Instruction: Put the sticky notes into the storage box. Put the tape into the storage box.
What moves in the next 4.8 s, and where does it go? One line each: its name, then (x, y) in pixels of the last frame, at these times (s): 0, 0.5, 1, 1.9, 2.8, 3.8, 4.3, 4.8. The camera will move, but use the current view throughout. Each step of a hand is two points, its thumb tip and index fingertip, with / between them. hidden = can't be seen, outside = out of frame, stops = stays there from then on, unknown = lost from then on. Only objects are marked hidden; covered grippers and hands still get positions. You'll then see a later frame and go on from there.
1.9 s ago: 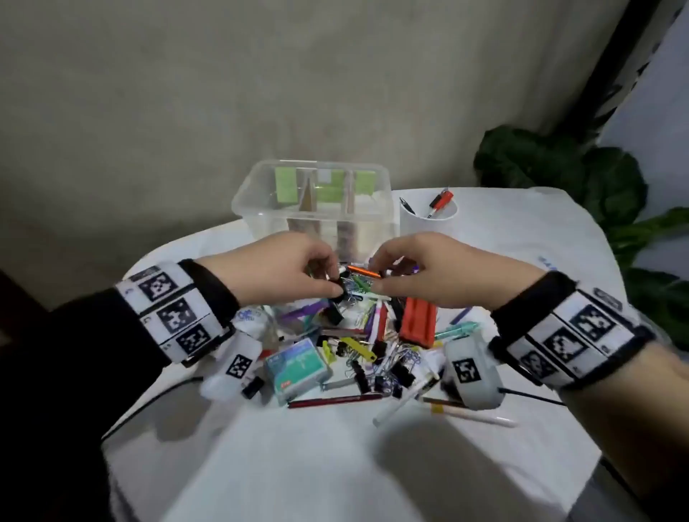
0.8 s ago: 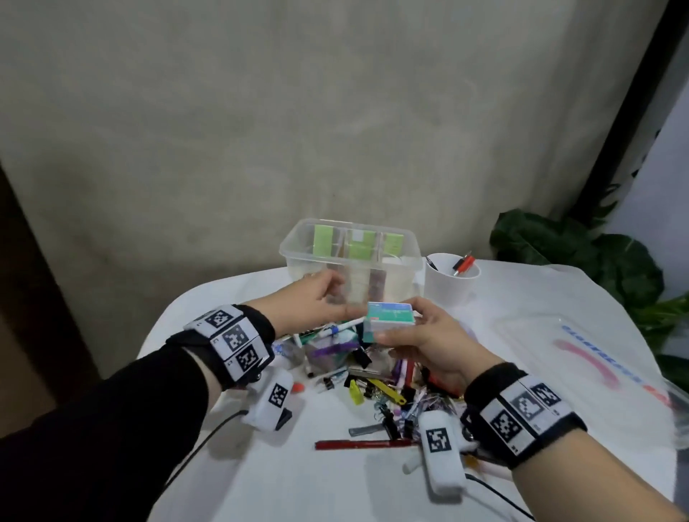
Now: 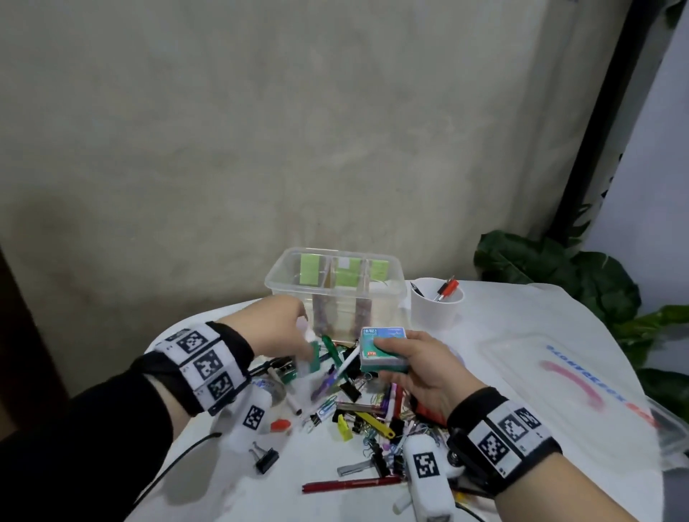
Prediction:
teal sticky notes pack: (383, 349) (370, 325) (337, 312) (293, 268) (301, 317) stops
small white and green box: (308, 350) (354, 352) (334, 342) (299, 256) hidden hidden hidden hidden
clear tape roll: hidden (263, 406) (263, 406) (263, 406) (263, 406) (328, 328) (348, 342) (351, 246)
white glue bottle with orange cap: hidden hidden hidden (244, 422) (244, 422) (244, 422) (288, 354) (309, 269)
left hand: (311, 355)/(302, 325) (348, 316)/(372, 321) (332, 297)/(344, 288) (285, 280)/(281, 296) (290, 278)/(281, 280) (261, 414)/(261, 370) (289, 380)/(286, 375) (317, 291)/(315, 279)
right hand: (375, 344)/(385, 338) (367, 302)/(346, 322) (353, 276)/(319, 297) (291, 268)/(299, 258) (290, 272)/(305, 286) (312, 335)/(322, 340) (307, 364)/(321, 376) (316, 250)/(323, 260)

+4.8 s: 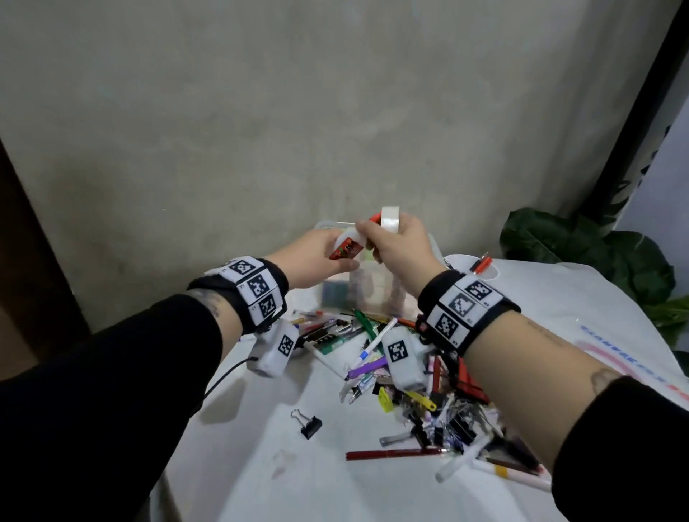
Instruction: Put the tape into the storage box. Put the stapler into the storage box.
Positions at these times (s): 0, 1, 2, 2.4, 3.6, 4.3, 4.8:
white glue bottle with orange cap: (350, 242) hidden (326, 249) stops
black and silver stapler: (311, 331) (311, 331) (311, 331) (311, 331) (366, 289) (544, 346) (539, 398)
red stapler: (468, 373) (468, 373) (468, 373) (468, 373) (468, 373) (482, 374) (464, 351)
left hand: (358, 265)/(356, 253) (324, 267)/(319, 267) (325, 265)/(315, 267) (322, 264)/(315, 233) (344, 296)/(345, 288) (484, 357)/(484, 360) (476, 373)/(476, 359)
right hand: (359, 223)/(367, 232) (320, 253)/(328, 251) (346, 257)/(349, 255) (349, 250)/(345, 246) (417, 334)/(404, 321) (514, 303)/(521, 309) (528, 464)/(519, 397)

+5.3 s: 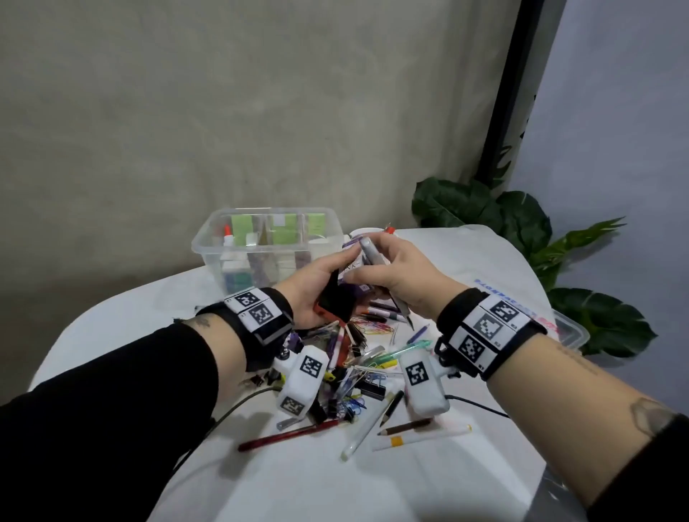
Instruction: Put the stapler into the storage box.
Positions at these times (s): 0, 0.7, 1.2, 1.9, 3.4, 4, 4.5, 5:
black and silver stapler: (380, 269) (283, 173) (229, 173) hidden (261, 192) (250, 186) (232, 193) (234, 200)
red stapler: (336, 299) (230, 197) (213, 197) (214, 214) (186, 217) stops
small purple staple box: (353, 254) hidden hidden hidden (208, 181) hidden hidden (221, 196)
left hand: (365, 248)/(378, 267) (256, 174)/(257, 185) (218, 242)/(219, 252) (226, 239)/(212, 261) (220, 189)/(207, 183) (220, 213)/(223, 207) (209, 211)/(209, 181) (201, 203)/(200, 186)
right hand: (349, 277)/(353, 247) (251, 169)/(256, 172) (224, 191)/(236, 183) (208, 200)/(229, 190) (238, 172)/(246, 183) (252, 162)/(274, 163) (224, 185)/(237, 183) (234, 190)/(237, 191)

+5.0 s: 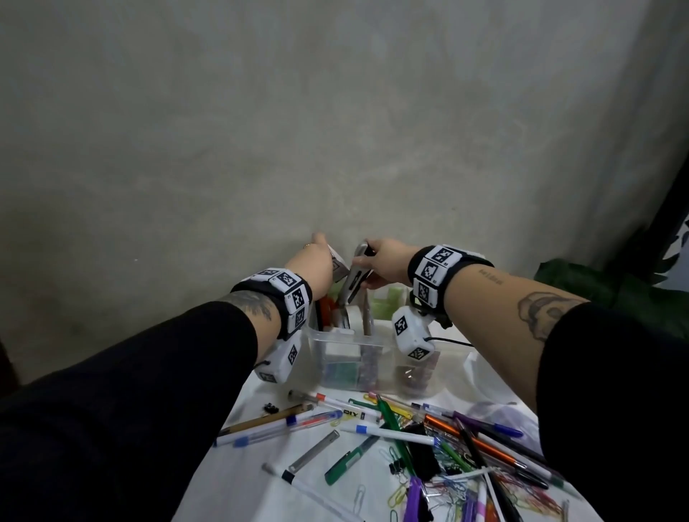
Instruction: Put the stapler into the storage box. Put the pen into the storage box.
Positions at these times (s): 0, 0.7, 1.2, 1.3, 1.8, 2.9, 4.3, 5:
black and silver stapler: (356, 274) (358, 291) (368, 276) (373, 271) hidden hidden hidden hidden
small purple staple box: (337, 264) (343, 288) hidden hidden hidden hidden hidden hidden
left hand: (316, 270)/(317, 250) (341, 298)/(337, 294) (348, 299)/(356, 300) (356, 301)/(362, 303) (355, 328)/(353, 313) (343, 335)/(344, 326) (447, 461)/(453, 430) outside/(484, 509)
right hand: (354, 260)/(358, 262) (351, 277)/(357, 279) (365, 257)/(372, 250) (368, 253)/(376, 245) (362, 293)/(363, 291) (362, 341)/(363, 329) (456, 452)/(472, 439) outside/(542, 514)

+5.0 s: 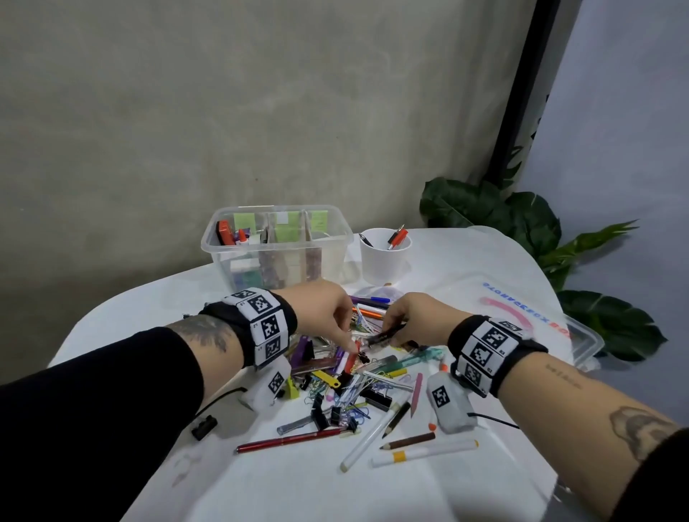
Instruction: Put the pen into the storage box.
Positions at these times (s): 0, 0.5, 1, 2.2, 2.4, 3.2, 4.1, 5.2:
red pen: (289, 440) (289, 440) (289, 440) (213, 459) (211, 458) (239, 311) hidden hidden
bunch of pens: hidden hidden hidden hidden hidden hidden (242, 303) (287, 260)
clear blue and orange pens: (201, 326) (201, 326) (201, 326) (201, 326) (201, 326) hidden (209, 322) (238, 318)
black pen: (383, 335) (400, 326) (402, 348) hidden hidden hidden hidden hidden
black binder clip: (203, 427) (203, 427) (203, 427) (203, 427) (230, 408) (240, 385) stops
left hand: (360, 353)/(341, 335) (322, 370)/(324, 349) (394, 442)/(370, 391) (191, 454)/(211, 388) (229, 430)/(234, 396) (235, 352)/(237, 351) (185, 339)/(184, 328) (247, 307)/(222, 321)
right hand: (394, 342)/(387, 337) (425, 341)/(416, 334) (411, 365)/(408, 359) (262, 429)/(257, 413) (258, 420)/(256, 415) (258, 326)/(260, 319) (260, 326)/(265, 319) (275, 256)/(281, 268)

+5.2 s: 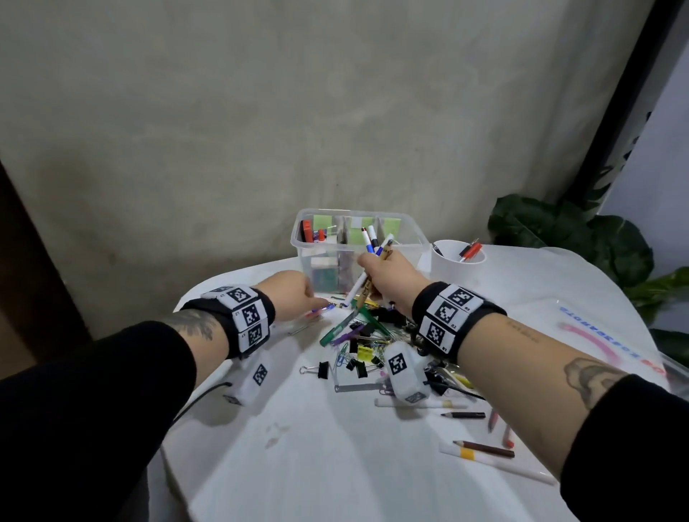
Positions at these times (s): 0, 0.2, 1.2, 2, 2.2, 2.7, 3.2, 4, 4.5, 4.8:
red pen: hidden hidden hidden (416, 228) (418, 214) (431, 184) hidden hidden hidden hidden
bunch of pens: (371, 262) (347, 266) (331, 309) (412, 262) (414, 249) (414, 219) (414, 205) hidden hidden hidden
clear blue and orange pens: (321, 310) (317, 312) (320, 296) (367, 262) (388, 263) (410, 209) (411, 200) hidden hidden hidden
left hand: (330, 301)/(305, 310) (306, 321)/(291, 320) (308, 300)/(310, 299) (381, 261)/(386, 269) (398, 259)/(405, 274) (397, 231)/(418, 230) (379, 238)/(372, 248) (385, 248)/(382, 256) (418, 301)/(412, 302) (429, 323)/(405, 318)
right hand: (361, 256)/(365, 268) (339, 278)/(338, 277) (347, 327)/(341, 316) (393, 218)/(391, 247) (388, 228)/(395, 242) (393, 209)/(401, 214) (396, 202)/(403, 205) (382, 210)/(382, 221) (437, 298)/(440, 298) (445, 322)/(449, 313)

